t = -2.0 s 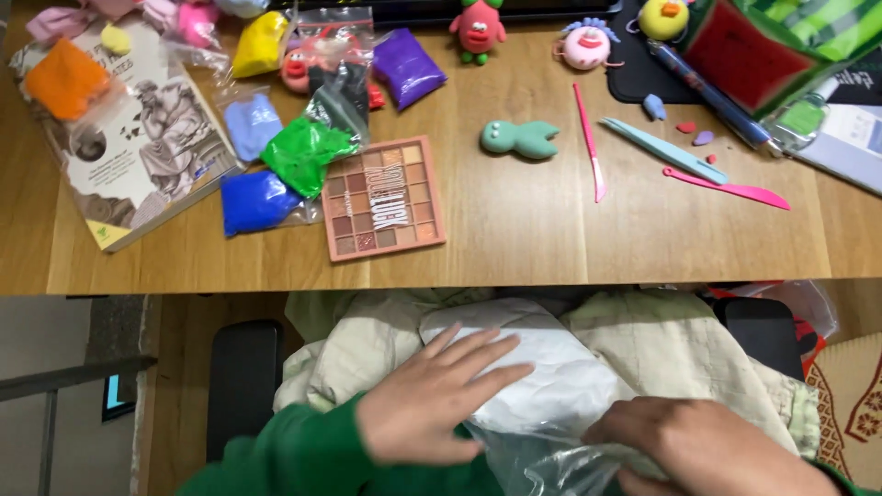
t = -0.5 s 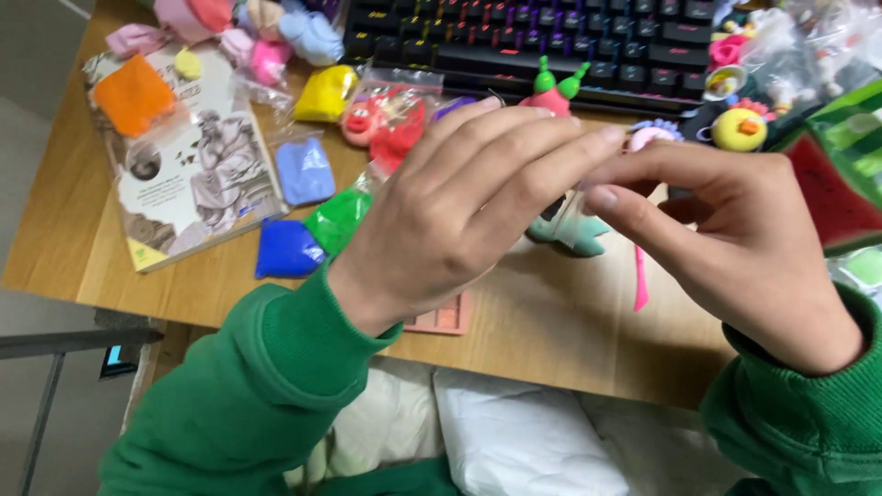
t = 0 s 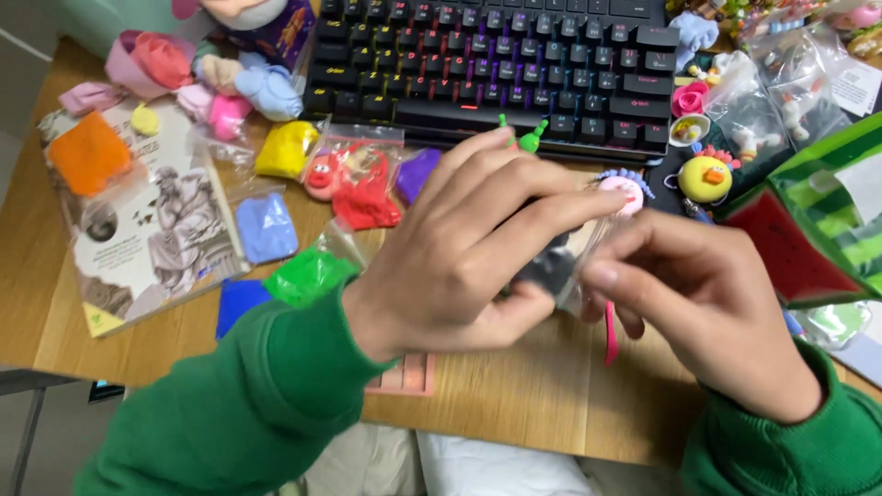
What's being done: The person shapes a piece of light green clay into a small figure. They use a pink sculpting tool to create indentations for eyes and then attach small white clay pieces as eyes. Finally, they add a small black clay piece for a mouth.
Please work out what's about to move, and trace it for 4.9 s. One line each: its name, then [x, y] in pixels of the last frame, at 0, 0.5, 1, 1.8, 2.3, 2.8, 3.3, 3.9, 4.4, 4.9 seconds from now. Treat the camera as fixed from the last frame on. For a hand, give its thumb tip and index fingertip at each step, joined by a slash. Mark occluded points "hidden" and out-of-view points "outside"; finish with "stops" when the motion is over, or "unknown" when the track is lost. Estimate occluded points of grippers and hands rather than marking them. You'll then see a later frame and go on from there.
small zip bag of black clay: [554, 265] [550, 239] [547, 285] [564, 294] [559, 278] [540, 264] [526, 256] [371, 266] [361, 237] [341, 229]
left hand: [531, 268]/[615, 196] [548, 263]/[517, 282] [580, 309]/[568, 216] [547, 235]/[596, 214] [560, 248]/[580, 208] [572, 288]/[566, 197] [573, 292]/[557, 193] [367, 295]/[386, 193] [385, 295]/[387, 202] [576, 250]/[579, 234]
right hand: [589, 269]/[593, 291] [572, 286]/[571, 300] [593, 289]/[620, 279] [542, 293]/[582, 303] [548, 281]/[566, 265] [565, 246]/[577, 241] [650, 211]/[609, 234] [666, 216]/[643, 268] [584, 245]/[580, 233] [596, 247]/[577, 261]

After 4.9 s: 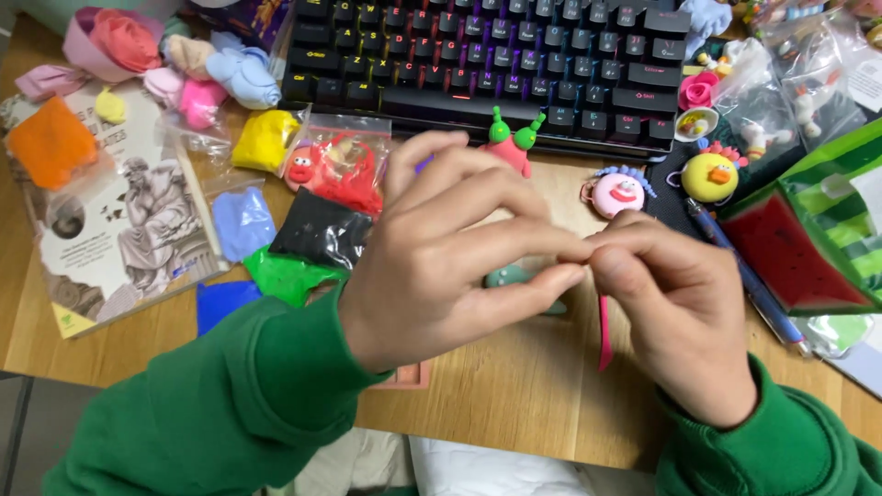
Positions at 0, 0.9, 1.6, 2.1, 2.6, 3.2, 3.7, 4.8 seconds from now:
light green clay figure: [521, 284] [521, 284] [521, 284] [521, 284] [521, 284] [521, 284] [533, 278] [538, 287]
left hand: [582, 261]/[587, 246] [551, 223]/[548, 241] [564, 238]/[554, 241] [536, 230]/[539, 252] [530, 221]/[548, 217] [536, 216]/[544, 217] [524, 202]/[536, 218] [531, 211]/[538, 220]
right hand: [602, 253]/[581, 266] [571, 259]/[565, 255] [576, 263]/[569, 254] [586, 259]/[587, 270] [622, 232]/[599, 242] [626, 224]/[603, 244] [561, 259]/[556, 255] [601, 244]/[609, 250]

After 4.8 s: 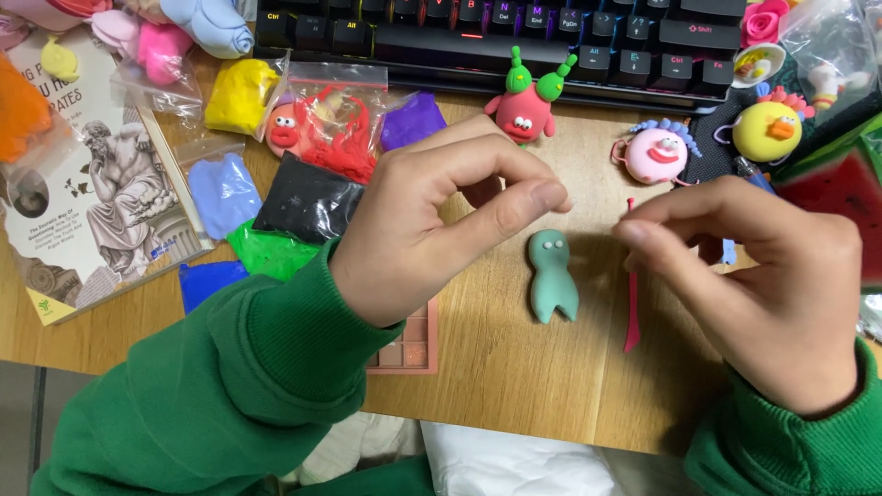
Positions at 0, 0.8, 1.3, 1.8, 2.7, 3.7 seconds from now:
right hand: [629, 223]/[639, 230] [672, 205]/[673, 200] [665, 197]/[643, 204] [675, 190]/[648, 183] [716, 196]/[636, 169] [705, 182]/[668, 192]

